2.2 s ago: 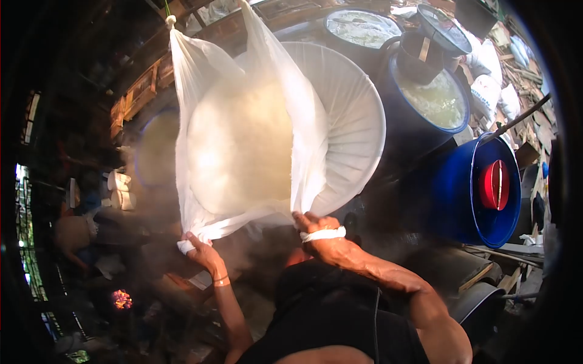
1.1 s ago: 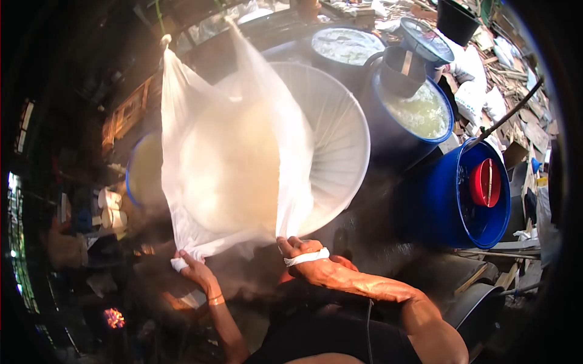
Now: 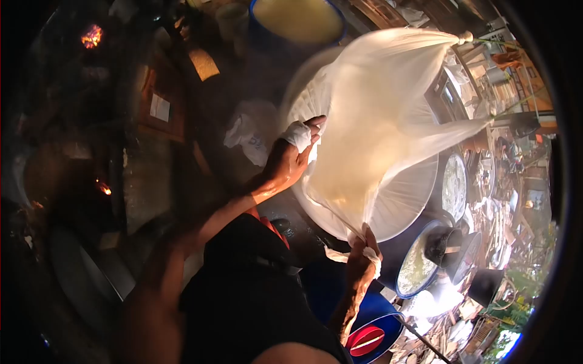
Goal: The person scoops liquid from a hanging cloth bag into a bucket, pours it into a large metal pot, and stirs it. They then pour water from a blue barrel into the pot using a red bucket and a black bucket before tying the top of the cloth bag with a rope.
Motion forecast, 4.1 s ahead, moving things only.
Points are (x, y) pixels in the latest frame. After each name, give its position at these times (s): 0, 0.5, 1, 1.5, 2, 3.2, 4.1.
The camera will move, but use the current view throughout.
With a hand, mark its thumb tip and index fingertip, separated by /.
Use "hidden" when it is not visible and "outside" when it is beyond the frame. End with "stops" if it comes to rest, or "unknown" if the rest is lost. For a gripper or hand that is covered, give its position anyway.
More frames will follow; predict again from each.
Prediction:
white cloth straining bag: (369, 127) (392, 160) (374, 147) (370, 151) (401, 182) (412, 198) (432, 191)
left hand: (312, 135)/(316, 132) (364, 244)/(381, 236) (320, 163)/(331, 150) (324, 189)/(330, 177) (375, 214)/(390, 208) (374, 197)/(379, 187) (392, 254)/(397, 253)
right hand: (360, 238)/(364, 224) (380, 260)/(381, 253) (357, 231)/(363, 223) (364, 257)/(368, 245) (380, 255)/(381, 248) (367, 232)/(368, 229) (382, 255)/(386, 248)

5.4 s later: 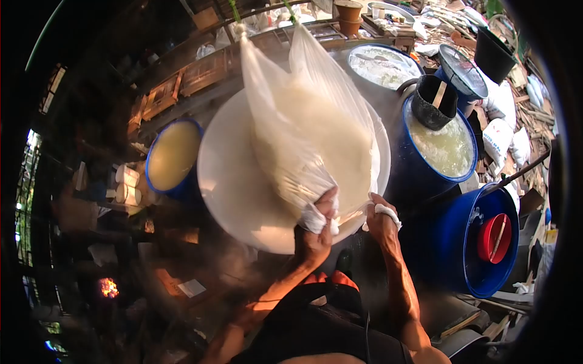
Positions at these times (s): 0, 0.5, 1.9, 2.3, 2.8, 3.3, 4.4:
white cloth straining bag: (314, 132) (250, 178) (250, 189) (268, 179) (257, 184) (256, 214) (282, 172)
left hand: (328, 211)/(331, 202) (183, 247)/(184, 242) (172, 251)/(176, 244) (175, 250)/(180, 242) (179, 246)/(182, 241) (191, 257)/(185, 253) (182, 265)/(184, 263)
right hand: (369, 203)/(369, 193) (275, 266)/(271, 249) (393, 211)/(389, 202) (400, 195)/(399, 188) (403, 201)/(402, 194) (376, 201)/(374, 191) (413, 192)/(410, 186)

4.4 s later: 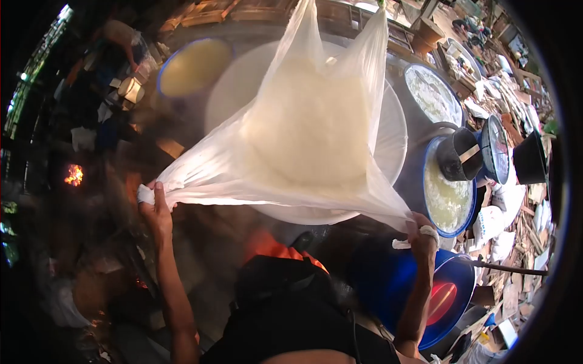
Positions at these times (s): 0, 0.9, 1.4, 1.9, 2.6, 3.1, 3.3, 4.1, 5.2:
white cloth straining bag: (308, 132) (298, 124) (305, 121) (333, 98) (332, 103) (385, 56) (349, 99) (339, 102) (345, 72)
green rope: (381, 4) (381, 4) (381, 4) outside outside outside outside (426, 28) (406, 26)
left hand: (156, 180)/(158, 179) (178, 173)/(182, 173) (166, 180)/(170, 176) (255, 97)/(254, 93) (387, 24)/(385, 29) (417, 12)/(421, 6) outside outside/(414, 5) outside/(410, 5)
right hand: (410, 221)/(410, 213) (417, 232)/(411, 226) (415, 53)/(414, 42) (380, 4)/(374, 3) (396, 84)/(400, 85) (504, 61)/(487, 67) (457, 23)/(462, 22) unknown

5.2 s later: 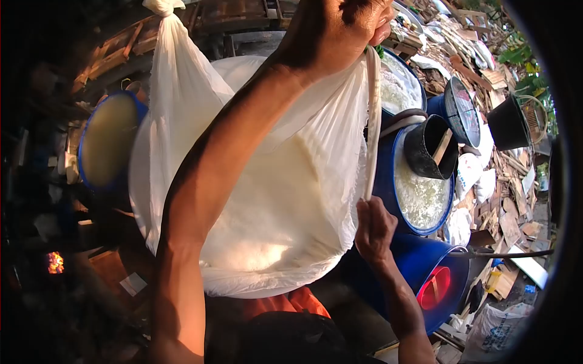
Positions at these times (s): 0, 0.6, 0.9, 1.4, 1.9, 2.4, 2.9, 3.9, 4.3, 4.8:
white cloth straining bag: (264, 191) (256, 192) (257, 197) (253, 201) (248, 199) (258, 197) (235, 194) (240, 203) (243, 189) (244, 190)
green rope: (378, 50) (289, 2) outside outside outside outside outside outside outside outside
left hand: outside (282, 58)/(280, 48) (284, 59)/(287, 60) (273, 53)/(272, 52) (276, 49)/(271, 45) (313, 60)/(305, 55) (278, 61)/(281, 69) (243, 25)/(238, 25) (151, 236)/(130, 220) (168, 267)/(162, 264)
right hand: (363, 203)/(363, 204) (313, 166)/(314, 168) (353, 60)/(351, 55) (294, 29)/(279, 30) (297, 54)/(290, 41) (313, 56)/(307, 45) (329, 90)/(326, 61) (291, 98)/(301, 75) (351, 225)/(373, 204) (352, 266)/(348, 261)

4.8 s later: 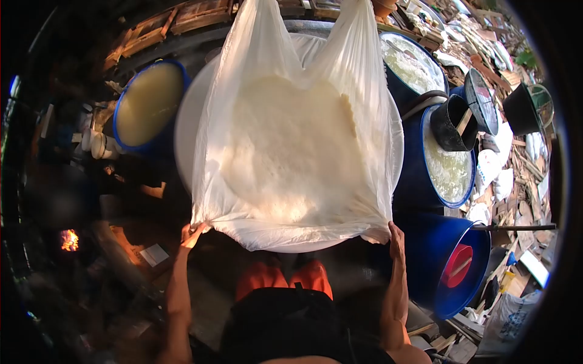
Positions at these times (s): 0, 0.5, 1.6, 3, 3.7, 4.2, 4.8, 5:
white cloth straining bag: (291, 146) (299, 175) (288, 166) (275, 150) (287, 151) (267, 150) (322, 149) (264, 158)
left hand: (203, 224)/(195, 222) (198, 261)/(196, 258) (244, 328)/(244, 320) (207, 265)/(201, 248) (213, 236)/(212, 233) (214, 228)/(212, 222) (262, 248)/(261, 236) (200, 247)/(199, 239)
right hand: (391, 221)/(386, 220) (429, 256)/(434, 252) (436, 119)/(426, 112) (362, 231)/(361, 231) (340, 233)/(342, 227) (320, 266)/(313, 252) (375, 217)/(370, 213) (272, 269)/(275, 255)

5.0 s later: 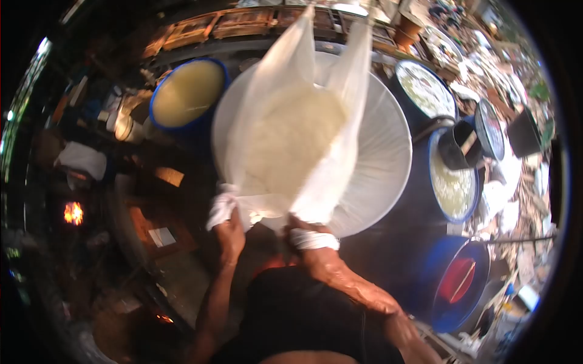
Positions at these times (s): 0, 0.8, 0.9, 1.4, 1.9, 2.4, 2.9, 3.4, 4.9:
white cloth straining bag: (296, 141) (325, 151) (315, 161) (259, 172) (348, 136) (287, 143) (355, 131) (358, 146) (301, 135)
left hand: (232, 200)/(233, 194) (402, 189)/(403, 184) (373, 188)/(373, 187) (240, 194)/(230, 179) (398, 220)/(404, 210) (225, 202)/(228, 198) (344, 201)/(348, 194) (288, 201)/(290, 196) (199, 183)/(204, 181)
right hand: (291, 231)/(294, 221) (380, 203)/(382, 198) (361, 210)/(364, 201) (308, 241)/(307, 217) (416, 204)/(417, 201) (295, 259)/(289, 229) (384, 211)/(385, 200) (346, 218)/(346, 208) (261, 284)/(247, 245)

